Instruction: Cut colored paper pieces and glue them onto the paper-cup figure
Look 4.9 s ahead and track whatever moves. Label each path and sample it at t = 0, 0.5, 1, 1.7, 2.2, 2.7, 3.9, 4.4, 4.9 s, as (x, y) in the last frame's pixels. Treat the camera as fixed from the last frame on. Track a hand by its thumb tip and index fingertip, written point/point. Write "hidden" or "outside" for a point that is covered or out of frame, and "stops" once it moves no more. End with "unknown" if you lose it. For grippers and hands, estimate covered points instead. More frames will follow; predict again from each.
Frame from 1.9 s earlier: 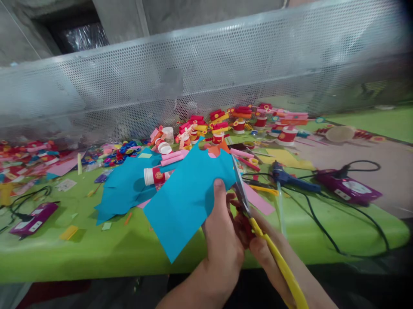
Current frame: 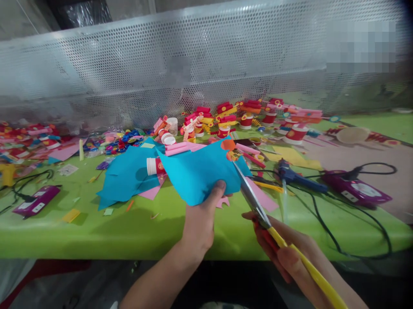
scissors with yellow and red handles: (268, 227) (271, 234) (274, 243) (274, 251) (266, 250) (259, 246) hidden (261, 257) (256, 256)
blue paper sheet with scalloped edge: (201, 172) (190, 175) (189, 173) (194, 159) (234, 158) (214, 167) (233, 198) (231, 201) (231, 201)
left hand: (224, 179)/(216, 171) (221, 184)/(210, 172) (220, 186)/(210, 172) (205, 188)/(192, 168) (207, 180)/(212, 190) (220, 193)/(215, 200) (219, 205)/(214, 204) (217, 206)/(210, 205) (215, 197)/(211, 205)
right hand: (285, 249)/(242, 217) (294, 257)/(246, 228) (290, 266)/(247, 234) (292, 290)/(249, 252) (273, 268)/(245, 246) (260, 263)/(240, 246) unknown

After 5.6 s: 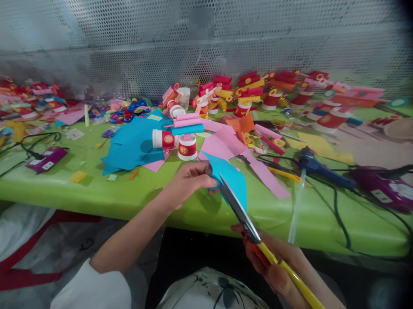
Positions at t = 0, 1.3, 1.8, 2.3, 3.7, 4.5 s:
blue paper sheet with scalloped edge: (231, 182) (235, 182) (231, 187) (227, 185) (233, 178) (234, 173)
left hand: (220, 181)/(211, 186) (213, 176)/(203, 192) (211, 182)/(197, 195) (217, 195)/(206, 191) (218, 193)/(209, 192) (215, 193)/(203, 189)
right hand: (274, 266)/(233, 234) (275, 276)/(233, 239) (272, 283)/(230, 241) (265, 279)/(238, 254) (267, 265)/(229, 229) (263, 263)/(230, 234)

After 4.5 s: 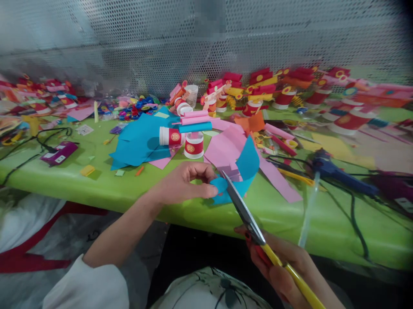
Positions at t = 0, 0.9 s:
blue paper sheet with scalloped edge: (244, 173) (256, 179)

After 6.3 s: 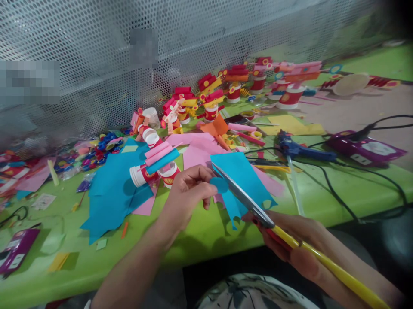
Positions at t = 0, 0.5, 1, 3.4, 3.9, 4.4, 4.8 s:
scissors with yellow and red handles: hidden hidden hidden (320, 224) (329, 207) (266, 189) (260, 181)
small blue paper circle: (219, 185) (219, 184) (227, 183) (239, 218) (244, 211) (234, 204) (233, 196)
left hand: (220, 188)/(208, 190) (218, 185)/(208, 187) (229, 185)/(215, 186) (249, 220)/(242, 223) (252, 219)/(242, 218) (240, 216)/(229, 211) (237, 200)/(228, 205)

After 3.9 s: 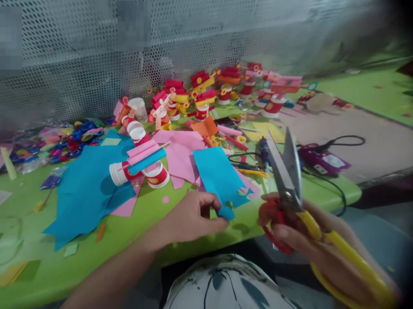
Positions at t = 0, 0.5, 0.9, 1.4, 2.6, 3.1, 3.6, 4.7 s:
scissors with yellow and red handles: (297, 213) (247, 194) (243, 187) (251, 182) (251, 180) (249, 178) hidden (212, 200)
small blue paper circle: (225, 213) (217, 207) (217, 200) (212, 193) (213, 187) (212, 184) (177, 159) (180, 161)
left hand: (232, 222)/(222, 220) (221, 219)/(211, 214) (220, 204)/(211, 208) (216, 191)/(205, 193) (224, 194)/(209, 192) (221, 186)/(208, 190) (181, 159)/(173, 170) (186, 161)/(181, 173)
right hand: (271, 224)/(267, 203) (220, 205)/(225, 189) (218, 201)/(223, 185) (221, 185)/(225, 178) (217, 182)/(227, 175) (217, 179)/(224, 180) unknown

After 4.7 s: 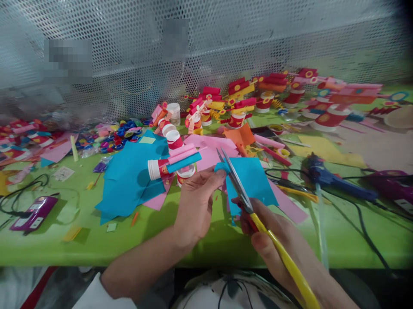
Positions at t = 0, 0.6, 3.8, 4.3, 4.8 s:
scissors with yellow and red handles: (253, 215) (255, 217) hidden hidden (315, 227)
small blue paper circle: (222, 169) (222, 170) (231, 209) (229, 206) (239, 194)
left hand: (229, 170)/(221, 181) (231, 171)/(221, 182) (238, 218)/(226, 210) (238, 216)/(230, 209) (253, 201)/(244, 200)

